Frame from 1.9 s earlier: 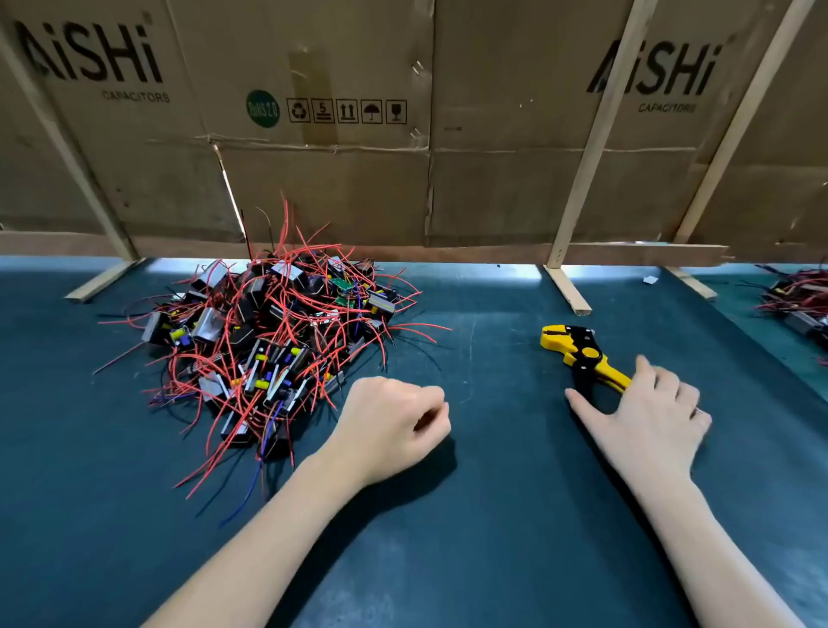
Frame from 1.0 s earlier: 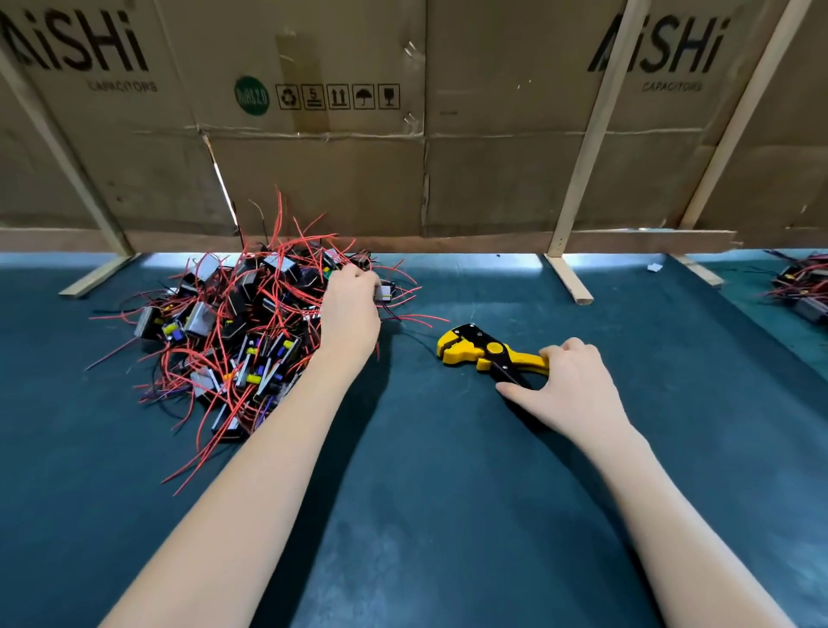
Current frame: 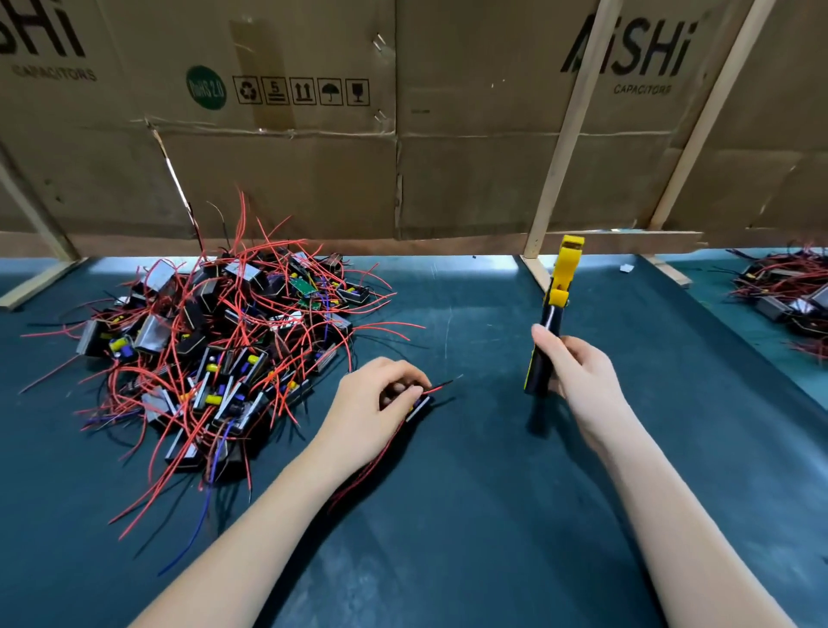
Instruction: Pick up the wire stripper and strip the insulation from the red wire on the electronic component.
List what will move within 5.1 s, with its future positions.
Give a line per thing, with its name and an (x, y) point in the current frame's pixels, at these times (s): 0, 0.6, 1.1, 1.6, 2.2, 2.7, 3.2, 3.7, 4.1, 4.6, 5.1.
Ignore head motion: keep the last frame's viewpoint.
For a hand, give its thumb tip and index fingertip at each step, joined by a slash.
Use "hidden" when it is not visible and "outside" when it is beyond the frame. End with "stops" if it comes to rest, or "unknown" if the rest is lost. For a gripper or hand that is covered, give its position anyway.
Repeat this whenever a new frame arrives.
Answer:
yellow and black wire stripper: (555, 304) (527, 315) (494, 332) (492, 330) (477, 337) (482, 334) (483, 335) (482, 339) (482, 337) (511, 325) (493, 331)
small black electronic component with red wires: (410, 404) (411, 412) (407, 402) (397, 397) (376, 382) (384, 388) (384, 389) (387, 391) (388, 393) (384, 395) (389, 404)
left hand: (417, 391)/(428, 389) (421, 391)/(418, 387) (411, 374)/(415, 375) (414, 365)/(416, 378) (405, 363)/(407, 373) (407, 358)/(409, 366) (405, 360)/(408, 368) (407, 363)/(409, 372) (410, 362)/(411, 370) (391, 357)/(397, 367) (406, 375)/(413, 383)
right hand: (534, 324)/(536, 358) (510, 374)/(524, 352) (515, 388)/(535, 347) (517, 384)/(540, 349) (509, 378)/(528, 347) (510, 376)/(527, 348) (521, 375)/(535, 350) (511, 367)/(529, 363) (510, 385)/(531, 384) (520, 382)/(547, 350) (508, 387)/(535, 351)

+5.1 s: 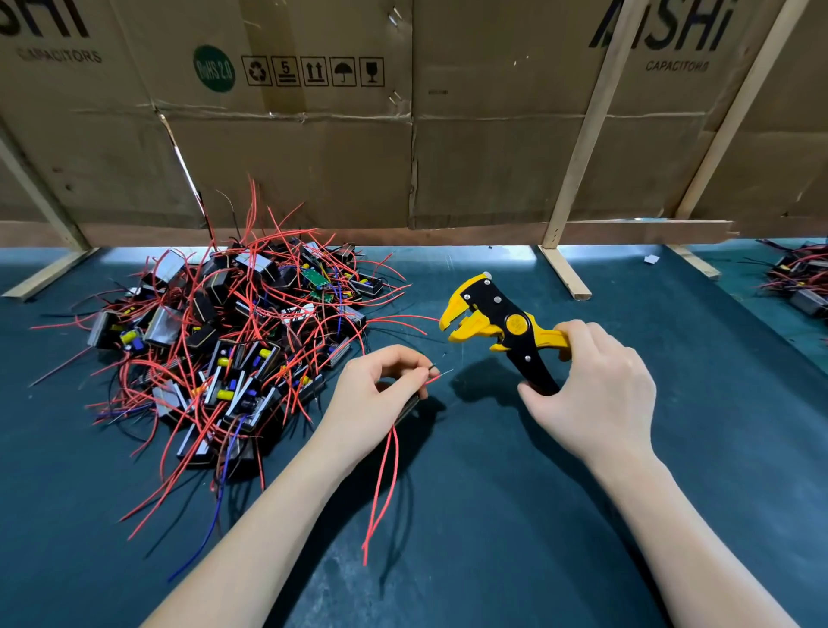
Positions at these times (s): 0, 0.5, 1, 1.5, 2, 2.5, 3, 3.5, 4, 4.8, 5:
yellow and black wire stripper: (514, 325) (521, 322) (523, 324) (512, 333) (497, 338) (499, 335) (492, 338) (493, 337) (493, 339) stops
small black electronic component with red wires: (406, 403) (396, 420) (403, 418) (403, 418) (409, 399) (409, 394) (412, 394) (408, 395) stops
left hand: (422, 371)/(430, 380) (428, 377)/(433, 389) (421, 384)/(436, 368) (421, 395)/(421, 384) (421, 376)/(421, 365) (420, 372)/(417, 359) (419, 371)/(413, 360) (417, 371)/(413, 357) (420, 372)/(413, 359) stops
right hand: (529, 384)/(559, 347) (534, 381)/(565, 345) (536, 383)/(567, 346) (539, 389)/(564, 351) (527, 385)/(548, 350) (528, 380)/(550, 349) (523, 380)/(543, 352) (526, 379)/(544, 352) (526, 380)/(543, 354) (527, 384)/(542, 363) (525, 382)/(544, 374)

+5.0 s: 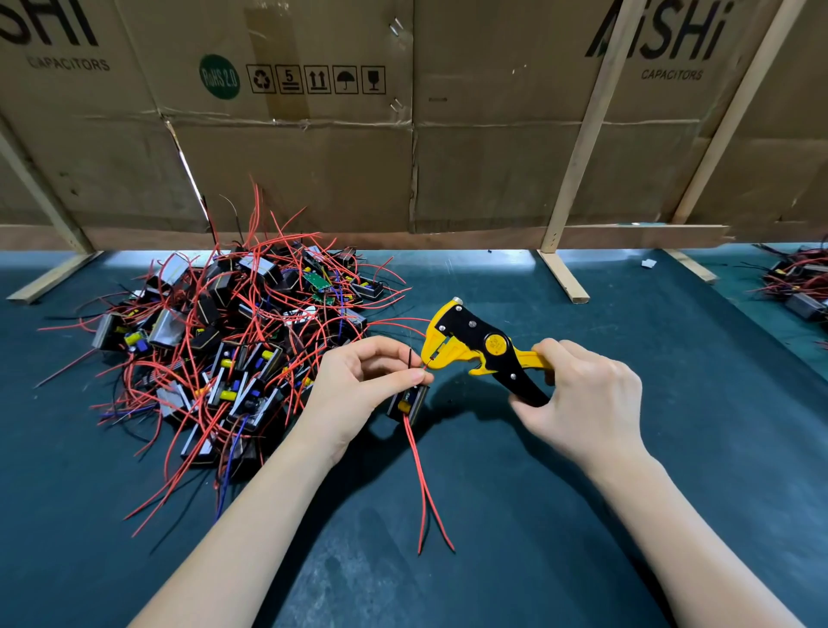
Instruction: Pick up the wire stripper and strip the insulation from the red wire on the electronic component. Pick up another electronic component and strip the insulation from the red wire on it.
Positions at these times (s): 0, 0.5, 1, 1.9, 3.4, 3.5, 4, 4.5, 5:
yellow and black wire stripper: (493, 346) (498, 340) (525, 327) (603, 291) (602, 294) (606, 293) (598, 293) stops
small black electronic component with red wires: (408, 401) (405, 408) (383, 406) (397, 413) (550, 331) stops
small black electronic component with red wires: hidden hidden hidden hidden hidden hidden (311, 350) (338, 459) (384, 437)
left hand: (422, 378)/(418, 364) (421, 381)/(417, 368) (409, 369)/(412, 378) (425, 376)/(435, 375) (295, 348)/(307, 334) (305, 349)/(308, 339) (324, 309)/(317, 303) (361, 357)/(340, 351) (381, 451)/(390, 423)
right hand: (523, 384)/(542, 376) (530, 385)/(554, 368) (538, 382)/(567, 345) (587, 339)/(626, 321) (583, 343)/(617, 320) (585, 341)/(620, 319) (577, 343)/(613, 320) stops

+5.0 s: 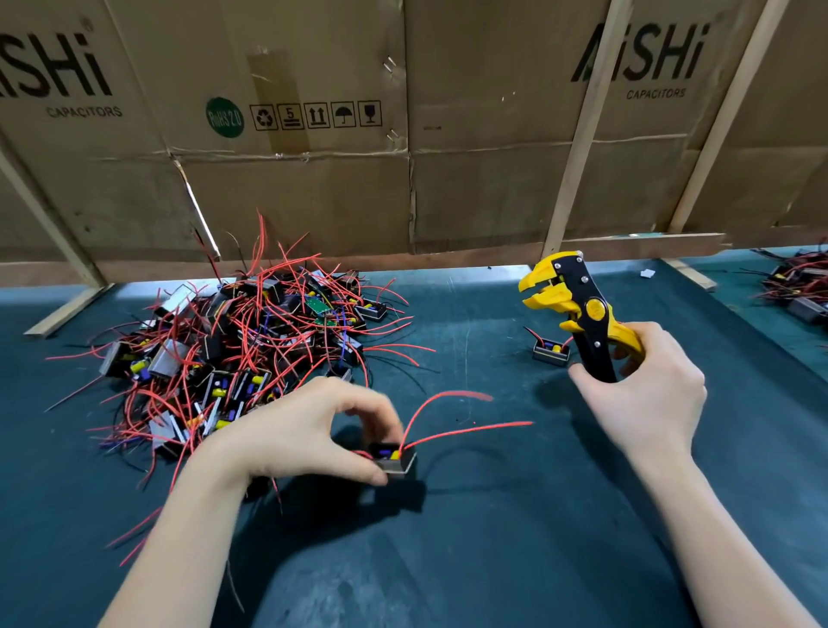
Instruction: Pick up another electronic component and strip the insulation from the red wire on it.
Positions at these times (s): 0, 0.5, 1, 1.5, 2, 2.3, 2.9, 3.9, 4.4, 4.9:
yellow and black wire stripper: (591, 311) (591, 312) (536, 339) (525, 348) (504, 358) (496, 359) (490, 359) stops
small black electronic component with red wires: (392, 460) (415, 448) (392, 431) (400, 423) (401, 423) (404, 436) (411, 434) (407, 434) stops
left hand: (390, 474)/(398, 446) (431, 392)/(409, 396) (418, 402)/(415, 407) (428, 414)/(430, 412) (414, 383)/(418, 392) (418, 389)/(421, 402) (421, 388)/(425, 398) (422, 390)/(424, 399) (422, 393)/(424, 403) (420, 378)/(423, 393)
right hand: (576, 360)/(609, 333) (575, 361)/(608, 333) (549, 393)/(576, 349) (542, 398)/(567, 361) (526, 406)/(548, 370) (516, 404)/(539, 370) (516, 396)/(537, 369) (522, 386)/(538, 371) (516, 404)/(539, 386) (513, 396)/(536, 379)

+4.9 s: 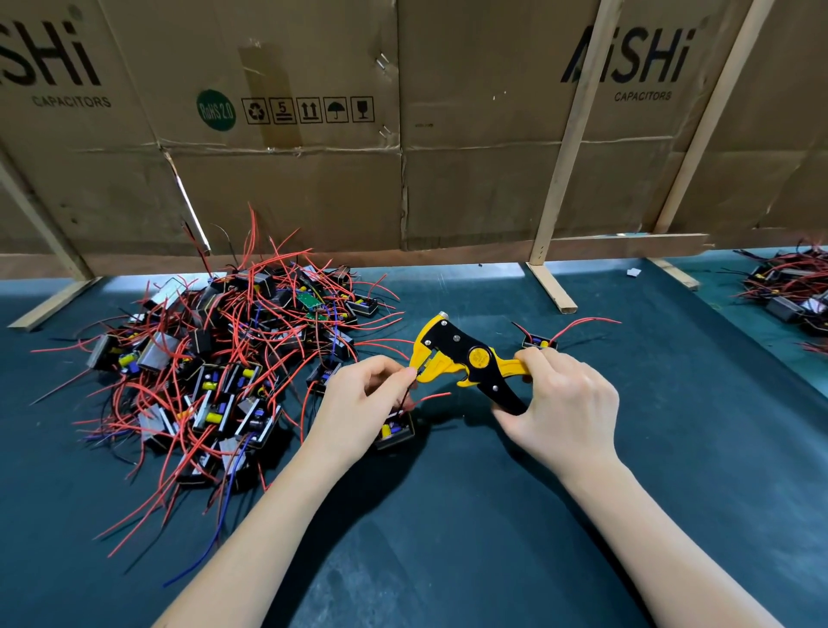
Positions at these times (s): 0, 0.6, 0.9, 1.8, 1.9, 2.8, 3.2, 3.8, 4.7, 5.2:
small black electronic component with red wires: (395, 430) (395, 422) (394, 423) (400, 434) (402, 434) (400, 437) (404, 430) (408, 430) (422, 436) (408, 443)
left hand: (411, 372)/(413, 386) (417, 361)/(425, 373) (421, 382)/(424, 373) (423, 386)/(426, 405) (422, 384)/(426, 405) (411, 388)/(424, 401) (414, 380)/(424, 395) (412, 377)/(423, 392) (415, 379)/(424, 395) (415, 383)/(423, 398)
right hand: (501, 389)/(523, 372) (514, 403)/(533, 336) (505, 395)/(534, 361) (513, 398)/(547, 372) (514, 399)/(547, 372) (507, 394)/(540, 373) (509, 370)/(545, 363) (506, 382)/(544, 364) (502, 376)/(542, 364) (509, 369)/(543, 363)

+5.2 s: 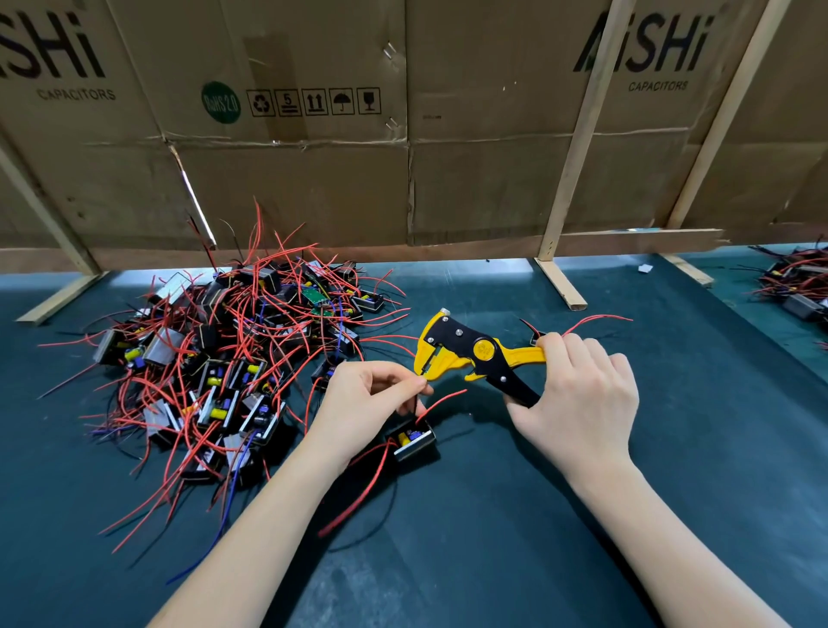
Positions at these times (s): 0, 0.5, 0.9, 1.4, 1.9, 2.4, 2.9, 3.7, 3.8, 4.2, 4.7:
yellow and black wire stripper: (481, 351) (482, 353) (483, 353) (480, 358) (511, 341) (506, 346) (485, 353) stops
small black electronic component with red wires: (414, 442) (411, 442) (412, 441) (413, 450) (392, 440) (402, 422) (406, 435) (417, 439) stops
left hand: (421, 381)/(429, 396) (421, 382)/(429, 396) (423, 384)/(430, 397) (426, 402)/(425, 408) (423, 403)/(423, 413) (419, 390)/(415, 390) (418, 392)/(423, 392) (421, 383)/(423, 390) stops
right hand: (517, 367)/(552, 362) (526, 374)/(553, 361) (526, 371)/(555, 361) (522, 360)/(555, 396) (535, 377)/(575, 366) (524, 381)/(568, 363) (513, 379)/(549, 365) (515, 370)/(550, 366) (516, 369)/(549, 364) (517, 368)/(551, 364) (519, 358)/(558, 386)

